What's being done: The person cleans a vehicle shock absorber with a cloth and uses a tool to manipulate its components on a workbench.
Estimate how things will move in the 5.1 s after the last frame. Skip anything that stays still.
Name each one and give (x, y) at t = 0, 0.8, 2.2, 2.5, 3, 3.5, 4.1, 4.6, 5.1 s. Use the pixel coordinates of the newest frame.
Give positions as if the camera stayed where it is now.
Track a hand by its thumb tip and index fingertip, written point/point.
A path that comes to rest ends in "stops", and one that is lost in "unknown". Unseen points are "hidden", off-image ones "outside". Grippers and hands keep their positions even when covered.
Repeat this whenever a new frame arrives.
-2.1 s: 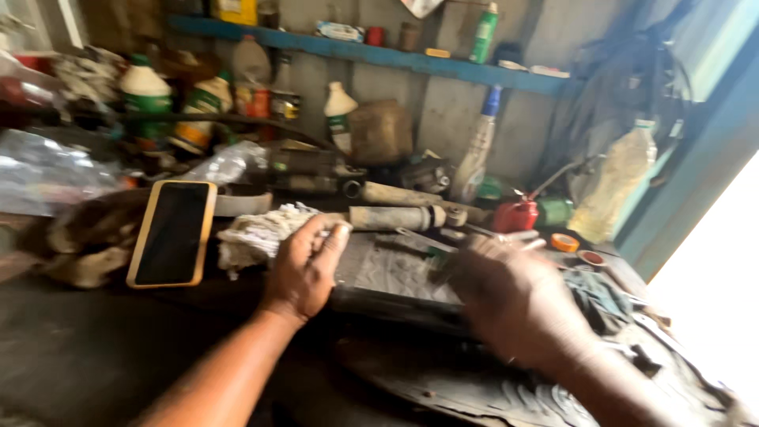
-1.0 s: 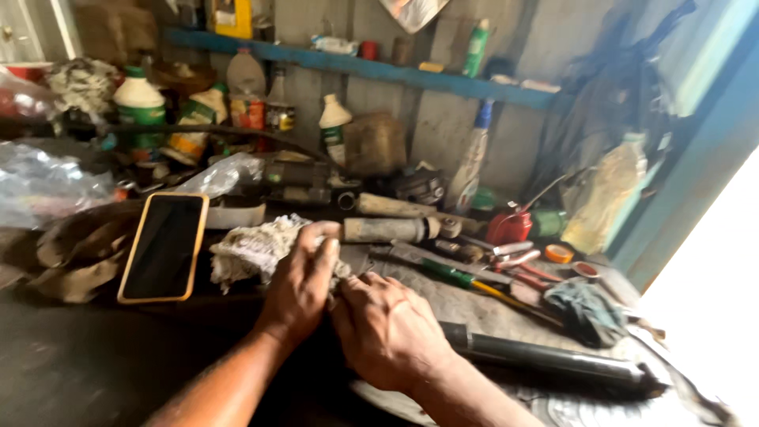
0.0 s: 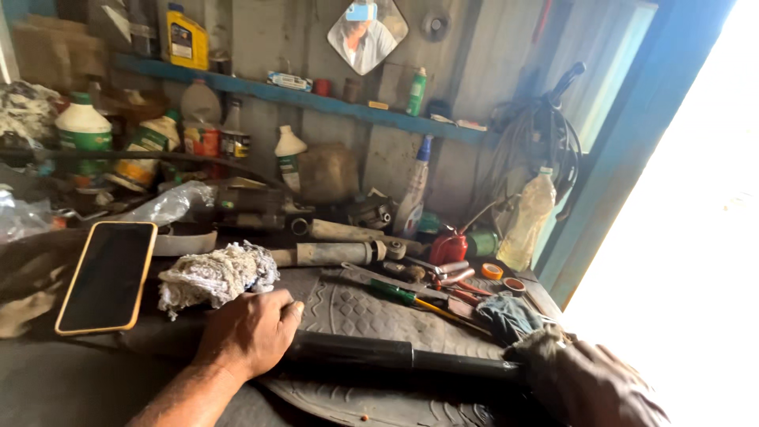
black shock absorber: (403, 356) (403, 368) (434, 371) (422, 346) (418, 344) (425, 346) (420, 342) (408, 339) (408, 333)
dirty grey cleaning rag: (540, 353) (466, 369) (448, 368) (434, 325) (505, 378) (443, 353) (460, 330) (448, 347) (592, 339)
left hand: (299, 303)/(285, 315) (297, 326)/(317, 310) (354, 358)/(323, 336) (342, 354)/(328, 319) (347, 349)/(324, 318) (343, 324)/(315, 322) (334, 364)/(325, 312) (329, 336)/(309, 295) (479, 365)/(472, 320)
right hand: (548, 374)/(545, 351) (493, 393)/(484, 355) outside/(425, 376) (428, 339)/(423, 325) (432, 369)/(412, 325) (434, 425)/(410, 381) (498, 362)/(479, 331) (476, 355)/(478, 340) (601, 345)/(605, 343)

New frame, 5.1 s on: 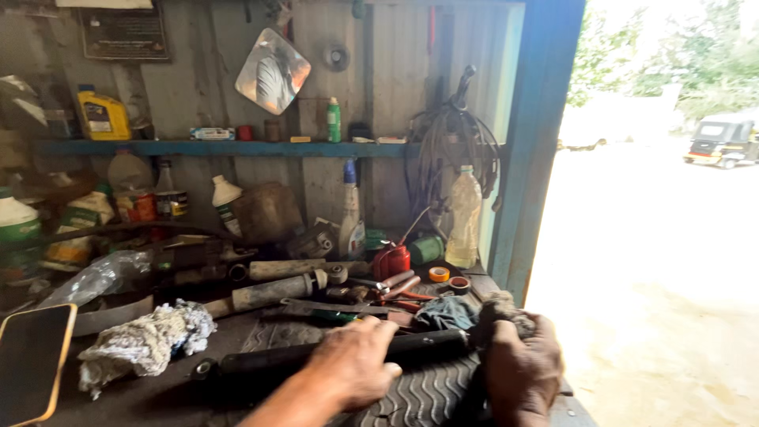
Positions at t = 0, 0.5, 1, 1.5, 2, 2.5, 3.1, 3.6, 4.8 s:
black shock absorber: (326, 356) (374, 217) (269, 340) (284, 348) (273, 347) (279, 350) (275, 352) (272, 352) (270, 356)
dirty grey cleaning rag: (500, 318) (498, 315) (494, 318) (407, 311) (309, 343) (437, 378) (485, 350) (442, 382) (491, 386)
left hand: (398, 370)/(390, 327) (374, 240)/(363, 234) (216, 280)/(227, 303) (236, 289)/(242, 297) (220, 294)/(228, 311) (234, 292)/(243, 308) (220, 299)/(235, 312) (219, 301)/(234, 315) (231, 306)/(237, 321)
right hand: (507, 322)/(515, 318) (502, 319)/(515, 316) (497, 320)/(515, 310) (411, 321)/(405, 300) (314, 378)/(330, 339) (446, 395)/(444, 359) (502, 352)/(496, 338) (446, 386)/(442, 349) (386, 379)/(388, 374)

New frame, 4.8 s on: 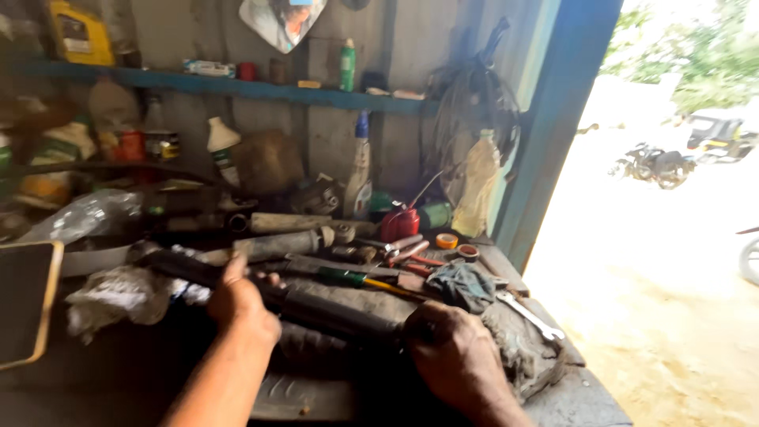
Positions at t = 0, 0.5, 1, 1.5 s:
black shock absorber: (285, 304) (305, 309) (289, 314) (281, 309)
left hand: (241, 250)/(247, 267) (309, 314)/(280, 316) (409, 353)/(385, 303) (402, 345)/(382, 300)
right hand: (409, 335)/(411, 331) (410, 342)/(417, 325) (449, 287)/(452, 286) (407, 317)/(411, 315)

